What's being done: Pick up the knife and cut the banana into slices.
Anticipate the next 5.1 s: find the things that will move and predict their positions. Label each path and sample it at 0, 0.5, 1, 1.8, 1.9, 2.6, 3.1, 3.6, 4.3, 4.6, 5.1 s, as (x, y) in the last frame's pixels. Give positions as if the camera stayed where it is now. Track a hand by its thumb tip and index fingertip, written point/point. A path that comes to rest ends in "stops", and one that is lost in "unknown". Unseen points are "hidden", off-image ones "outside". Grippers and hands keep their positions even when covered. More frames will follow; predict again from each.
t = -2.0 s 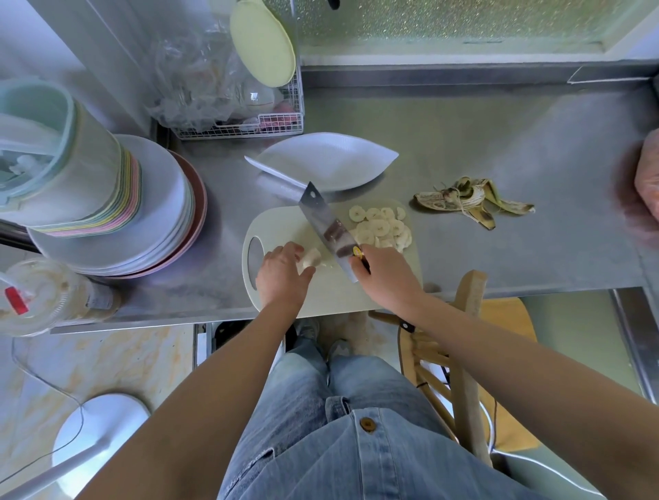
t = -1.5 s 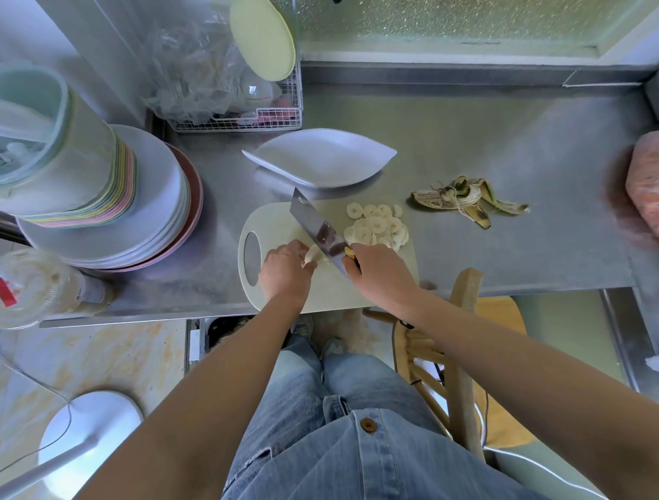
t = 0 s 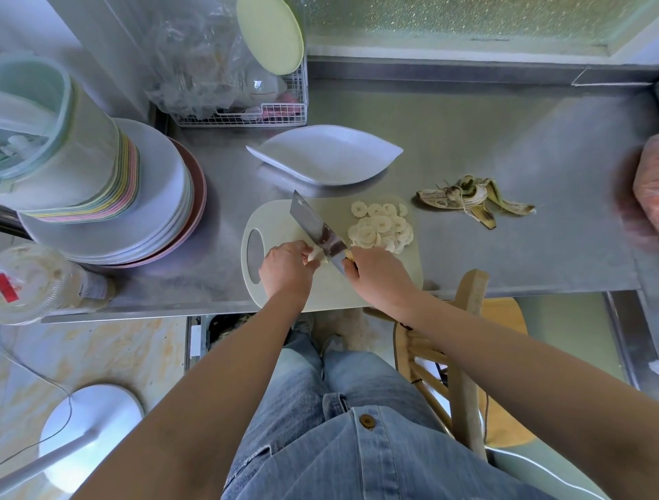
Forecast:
black-handled cleaver knife: (325, 235) (324, 233) (322, 232) (321, 228) (319, 229) (316, 239) (317, 232) (318, 233) (316, 238) (311, 239) (314, 229)
right hand: (349, 256)/(356, 267) (346, 257)/(357, 269) (346, 255)/(357, 266) (345, 255)/(358, 267) (345, 254)/(357, 266) (340, 262)/(347, 274) (341, 257)/(352, 268) (343, 257)/(354, 268) (340, 260)/(348, 266) (336, 261)/(343, 270) (339, 253)/(352, 265)

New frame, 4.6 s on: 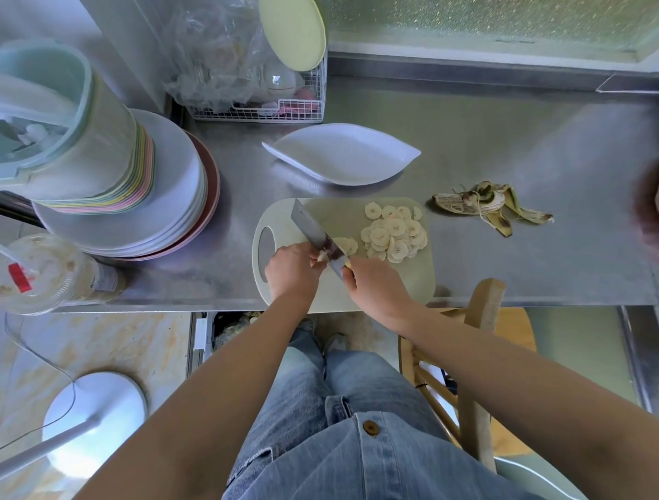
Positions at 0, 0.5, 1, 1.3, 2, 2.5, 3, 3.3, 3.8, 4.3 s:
black-handled cleaver knife: (324, 240) (328, 230) (325, 239) (324, 241) (324, 240) (319, 244) (308, 246) (309, 245) (319, 240) (315, 249)
peeled banana piece: (322, 257) (324, 258) (320, 259) (321, 257) (320, 260) (316, 262) (305, 265) (306, 264) (309, 260) hidden
left hand: (325, 256)/(318, 256) (320, 255)/(318, 256) (318, 254)/(314, 257) (317, 255)/(315, 258) (315, 257)/(312, 260) (316, 258)/(310, 262) (306, 261)/(298, 264) (308, 260)/(300, 264) (307, 262)/(304, 263) (289, 269)/(288, 258)

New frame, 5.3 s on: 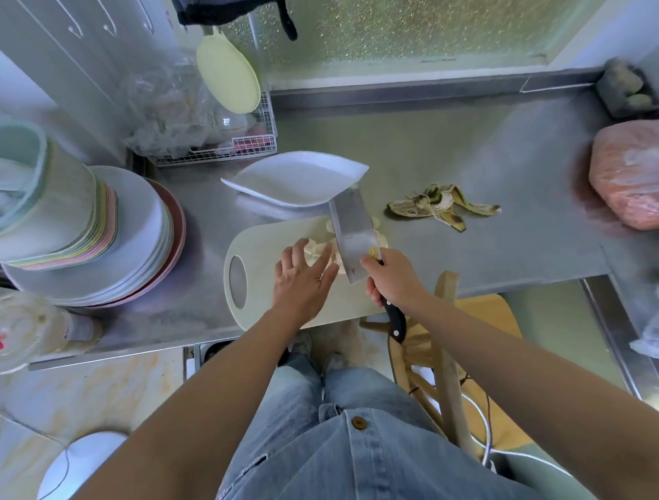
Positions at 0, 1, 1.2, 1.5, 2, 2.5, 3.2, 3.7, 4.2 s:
black-handled cleaver knife: (359, 245) (312, 248) (312, 256) (307, 260) (296, 260) (294, 268) (282, 266) (286, 264) (287, 260)
left hand: (332, 264)/(330, 242) (307, 258)/(325, 258) (300, 258)/(319, 258) (294, 259)/(311, 264) (281, 257)/(296, 263) (280, 264)/(287, 271) (263, 262)/(270, 267) (267, 261)/(269, 271) (272, 259)/(275, 270)
right hand: (365, 255)/(366, 274) (331, 288)/(333, 277) (333, 265)/(326, 249) (335, 260)/(327, 249) (312, 270)/(291, 256) (313, 261)/(308, 242) (306, 264)/(297, 239) (308, 252)/(306, 236) (307, 242)/(311, 229)

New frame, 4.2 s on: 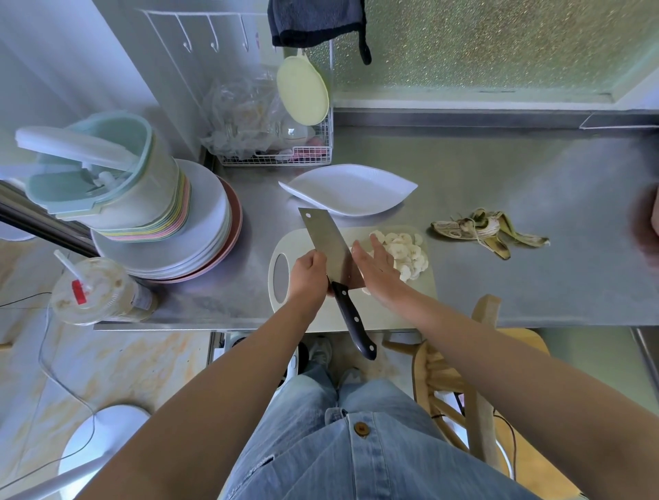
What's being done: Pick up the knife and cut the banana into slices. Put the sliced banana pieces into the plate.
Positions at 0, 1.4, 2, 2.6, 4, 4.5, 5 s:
black-handled cleaver knife: (333, 262) (389, 240) (325, 226) (265, 254) (263, 232) stops
left hand: (318, 259)/(321, 269) (343, 243)/(352, 242) (317, 268)/(325, 278) (259, 287)/(258, 295) (300, 265)/(300, 262) (375, 219)/(380, 206) (378, 207)/(382, 202)
right hand: (354, 247)/(357, 236) (406, 251)/(411, 263) (323, 251)/(319, 257) (332, 289)/(325, 273) (364, 267)/(352, 256) (453, 227)/(488, 199) (453, 229)/(491, 219)

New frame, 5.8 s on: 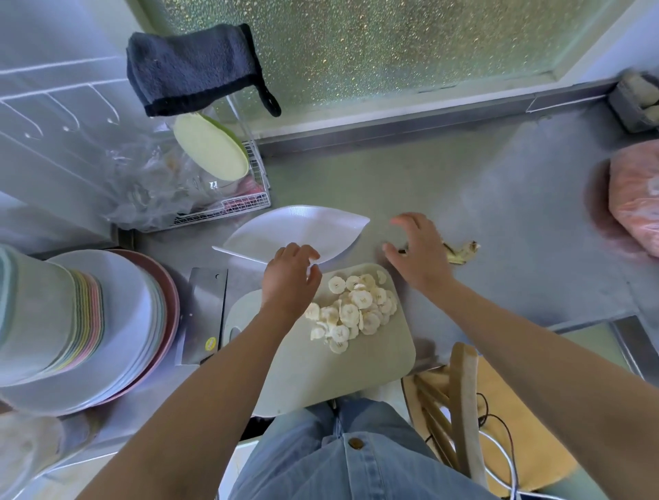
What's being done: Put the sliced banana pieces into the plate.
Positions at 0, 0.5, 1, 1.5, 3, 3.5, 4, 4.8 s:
black-handled cleaver knife: (204, 320) (204, 320) (199, 321) (236, 321) (413, 299) (412, 301) (394, 326) (389, 333)
bunch of banana slices: (356, 306) (356, 306) (356, 306) (356, 306) (356, 306) (356, 306) (365, 303) (370, 295)
left hand: (313, 265)/(314, 259) (225, 326)/(202, 319) (226, 373)/(197, 354) (257, 376)/(245, 356) (366, 327)/(352, 279) (361, 328)/(349, 281) (358, 325)/(344, 283) (347, 331)/(332, 288)
right hand: (387, 245)/(392, 223) (304, 295)/(293, 293) (293, 315)/(281, 314) (247, 332)/(246, 343) (423, 328)/(423, 310) (421, 334)/(421, 313) (410, 332)/(404, 321) (411, 327)/(403, 328)

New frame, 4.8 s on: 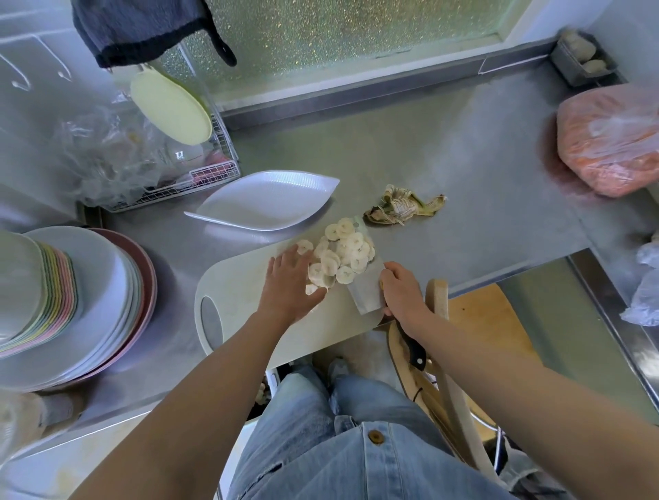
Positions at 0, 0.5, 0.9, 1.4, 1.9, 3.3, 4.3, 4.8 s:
black-handled cleaver knife: (366, 280) (340, 253) (290, 227) (287, 210) (291, 209) (305, 201) (369, 262) (345, 284)
bunch of banana slices: (345, 249) (322, 220) (273, 203) (271, 189) (271, 190) (254, 200) stops
left hand: (327, 286)/(308, 249) (279, 256)/(278, 242) (248, 226)/(244, 214) (266, 225)/(268, 214) (276, 221)/(287, 193) (269, 218)/(271, 204) (319, 288)/(303, 246) (316, 302)/(298, 257)
right hand: (386, 275)/(380, 279) (361, 241)/(364, 248) (313, 216)/(312, 218) (301, 199)/(299, 204) (307, 199)/(303, 207) (333, 196)/(325, 206) (389, 271)/(382, 266) (358, 278)/(350, 274)

